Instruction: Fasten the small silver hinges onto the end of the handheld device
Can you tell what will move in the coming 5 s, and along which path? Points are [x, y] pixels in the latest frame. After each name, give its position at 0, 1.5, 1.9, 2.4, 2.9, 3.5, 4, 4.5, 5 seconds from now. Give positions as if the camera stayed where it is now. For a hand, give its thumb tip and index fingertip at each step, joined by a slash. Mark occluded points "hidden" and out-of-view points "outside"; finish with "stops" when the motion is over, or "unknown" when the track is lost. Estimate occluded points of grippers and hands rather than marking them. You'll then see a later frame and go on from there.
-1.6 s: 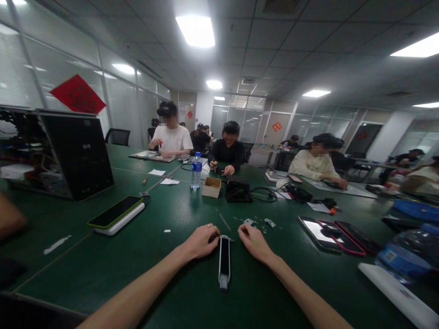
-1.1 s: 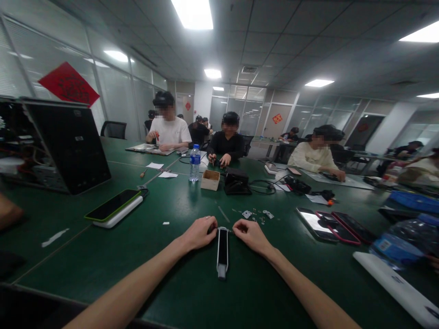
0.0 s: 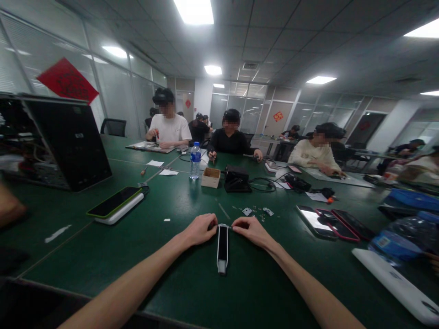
right hand: [234, 228]/[231, 228] [231, 227]/[228, 227] [229, 226]/[230, 226] [231, 224]/[230, 223] [229, 222]/[227, 223] [242, 218]/[239, 218] [257, 214]/[253, 213] [255, 216]/[255, 218] [258, 205]/[256, 204]

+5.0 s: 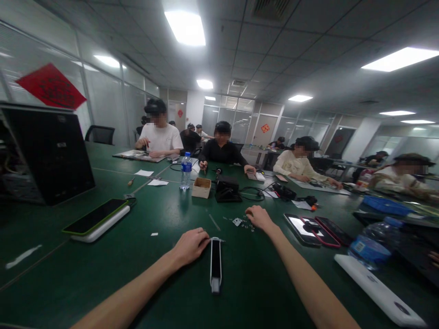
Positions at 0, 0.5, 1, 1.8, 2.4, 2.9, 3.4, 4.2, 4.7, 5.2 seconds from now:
left hand: [208, 240]/[209, 242] [208, 241]/[210, 242] [208, 241]/[209, 243] [216, 241]/[216, 236] [206, 239]/[209, 236] [206, 242]/[209, 241] [207, 241]/[209, 240] [211, 243]/[213, 240] [209, 243]/[212, 239] [208, 244]/[210, 238]
right hand: [248, 215]/[246, 215] [246, 217]/[245, 219] [248, 221]/[247, 222] [218, 232]/[217, 233] [230, 235]/[228, 235] [228, 242]/[224, 240] [228, 245]/[225, 243] [224, 245]/[222, 242] [223, 243]/[221, 243] [250, 225]/[248, 223]

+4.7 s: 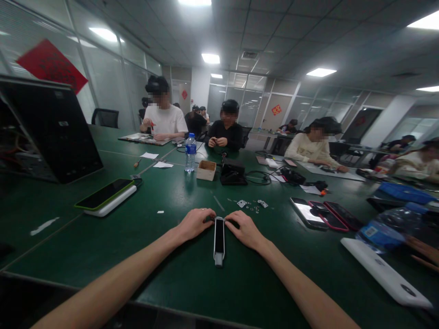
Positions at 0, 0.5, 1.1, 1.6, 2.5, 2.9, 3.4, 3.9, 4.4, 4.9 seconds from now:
right hand: [226, 223]/[223, 222] [254, 207]/[251, 205] [256, 207]/[254, 208] [257, 206]/[258, 209] [238, 213]/[236, 216] [223, 221]/[220, 225] [222, 221]/[219, 224] [222, 222]/[219, 225] [221, 220]/[220, 223] [228, 217]/[225, 217]

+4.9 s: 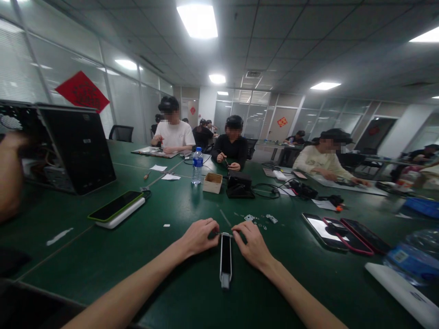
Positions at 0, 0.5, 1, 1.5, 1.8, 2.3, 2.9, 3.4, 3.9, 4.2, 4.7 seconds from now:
right hand: [236, 233]/[232, 233] [237, 238]/[235, 240] [236, 237]/[235, 239] [245, 230]/[244, 231] [262, 221]/[260, 223] [279, 215]/[279, 215] [292, 211]/[301, 209] [293, 212]/[307, 211] [290, 215]/[298, 213] stops

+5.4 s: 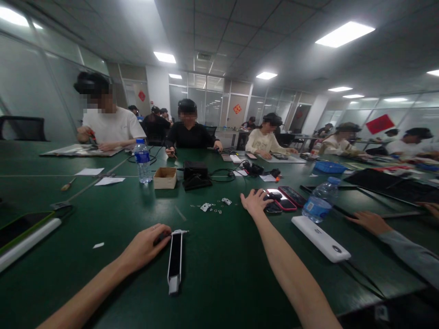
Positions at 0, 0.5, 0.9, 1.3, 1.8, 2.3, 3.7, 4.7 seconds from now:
right hand: [243, 194]/[255, 191] [243, 193]/[253, 188] [243, 194]/[247, 187] [243, 194]/[246, 187] [243, 195]/[247, 187] [242, 194]/[254, 189] [242, 195]/[247, 188] [240, 198]/[240, 192]

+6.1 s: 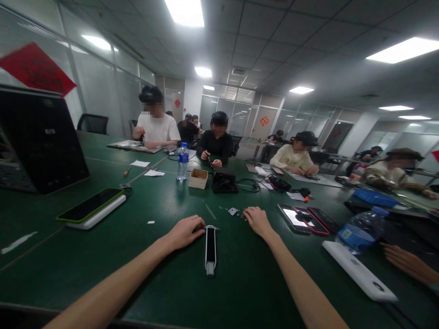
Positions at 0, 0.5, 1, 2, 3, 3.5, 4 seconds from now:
right hand: [245, 213]/[244, 215] [242, 215]/[242, 215] [244, 214]/[242, 214] [245, 213]/[245, 215] [240, 213]/[242, 211] [236, 216]/[237, 217] [222, 230]/[219, 227]

